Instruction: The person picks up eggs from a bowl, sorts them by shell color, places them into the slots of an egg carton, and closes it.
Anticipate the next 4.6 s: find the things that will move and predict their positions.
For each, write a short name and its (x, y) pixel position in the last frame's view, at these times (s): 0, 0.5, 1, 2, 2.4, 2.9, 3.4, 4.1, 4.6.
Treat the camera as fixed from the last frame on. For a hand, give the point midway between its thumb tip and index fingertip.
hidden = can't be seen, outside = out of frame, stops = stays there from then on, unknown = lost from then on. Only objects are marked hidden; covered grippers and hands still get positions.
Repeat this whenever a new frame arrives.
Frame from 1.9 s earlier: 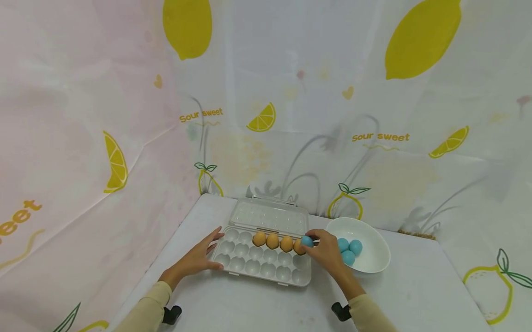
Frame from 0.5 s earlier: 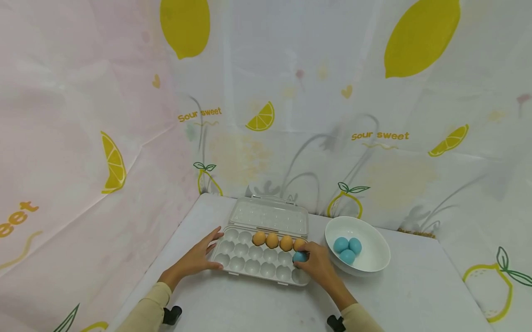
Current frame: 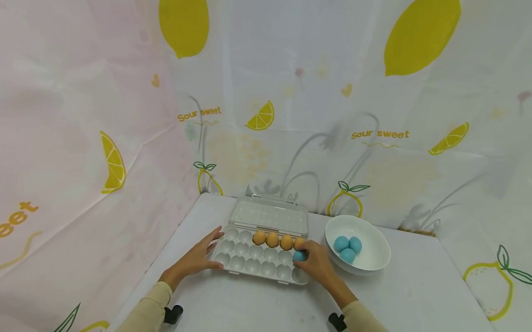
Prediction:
blue egg: (355, 244) (355, 244) (355, 244) (355, 244) (355, 244) (355, 244) (355, 245) (353, 232) (345, 218)
right hand: (291, 257) (300, 240) (324, 222) (345, 218) (347, 230) (350, 236) (351, 239) (347, 227) (338, 211)

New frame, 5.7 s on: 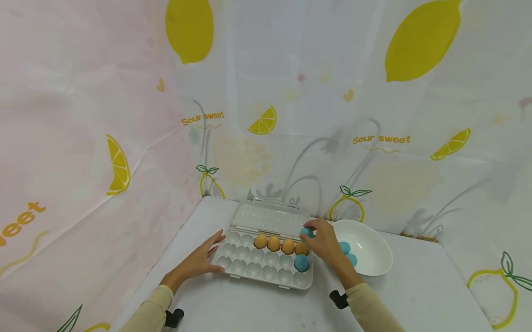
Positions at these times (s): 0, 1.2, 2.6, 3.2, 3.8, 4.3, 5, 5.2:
blue egg: (307, 233) (288, 258) stops
right hand: (298, 232) (279, 257) (296, 239) (326, 218) (333, 234) (339, 239) (338, 246) (337, 248)

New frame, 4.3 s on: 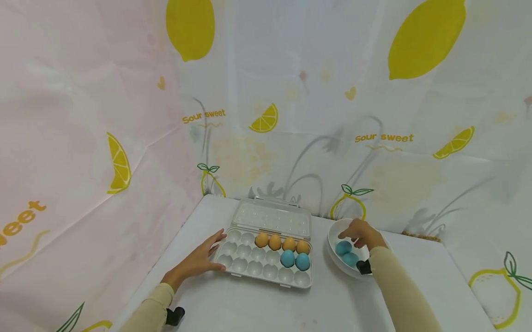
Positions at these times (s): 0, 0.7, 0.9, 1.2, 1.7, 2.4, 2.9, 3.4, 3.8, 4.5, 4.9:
blue egg: (343, 248) (343, 249) (343, 250) (342, 250) (338, 231) (312, 227) (293, 241) (281, 250) (274, 255) stops
right hand: (340, 238) (339, 245) (338, 247) (338, 247) (332, 230) (305, 227) (284, 242) (273, 250) (267, 255) stops

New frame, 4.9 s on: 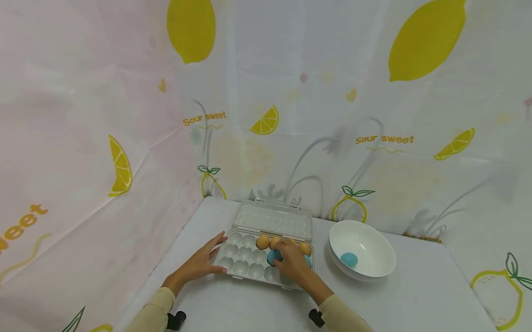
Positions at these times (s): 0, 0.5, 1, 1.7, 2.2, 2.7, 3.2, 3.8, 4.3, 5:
blue egg: (349, 260) (349, 260) (349, 260) (349, 260) (349, 260) (351, 262) (353, 254) (340, 232) (314, 232) (279, 242)
right hand: (268, 256) (295, 232) (331, 223) (350, 244) (349, 254) (344, 257) (343, 249) (331, 227) (306, 227) (270, 241)

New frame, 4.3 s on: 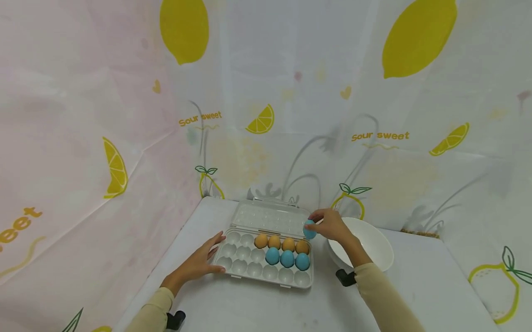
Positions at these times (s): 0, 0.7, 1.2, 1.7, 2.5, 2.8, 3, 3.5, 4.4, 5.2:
blue egg: (309, 230) (275, 241) (262, 251) (258, 252) stops
left hand: (219, 253) (219, 252) (218, 253) (218, 253) (218, 253) (218, 253) (218, 253) (218, 253) (230, 205) (232, 200)
right hand: (303, 225) (268, 240) (253, 250) (249, 252) (248, 256) (249, 254) (251, 251) (265, 240) (304, 203) (306, 212)

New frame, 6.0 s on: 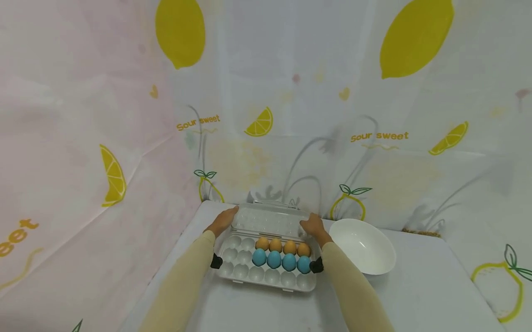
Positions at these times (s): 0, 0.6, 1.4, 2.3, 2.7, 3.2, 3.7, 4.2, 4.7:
white plastic egg carton with hinged lid: (269, 250) (269, 249) (270, 247) (269, 255) (267, 260) stops
left hand: (231, 209) (230, 205) (224, 196) (234, 221) (238, 241) (243, 265) (240, 275) stops
right hand: (304, 219) (305, 212) (309, 196) (294, 232) (285, 250) (278, 270) (276, 280) stops

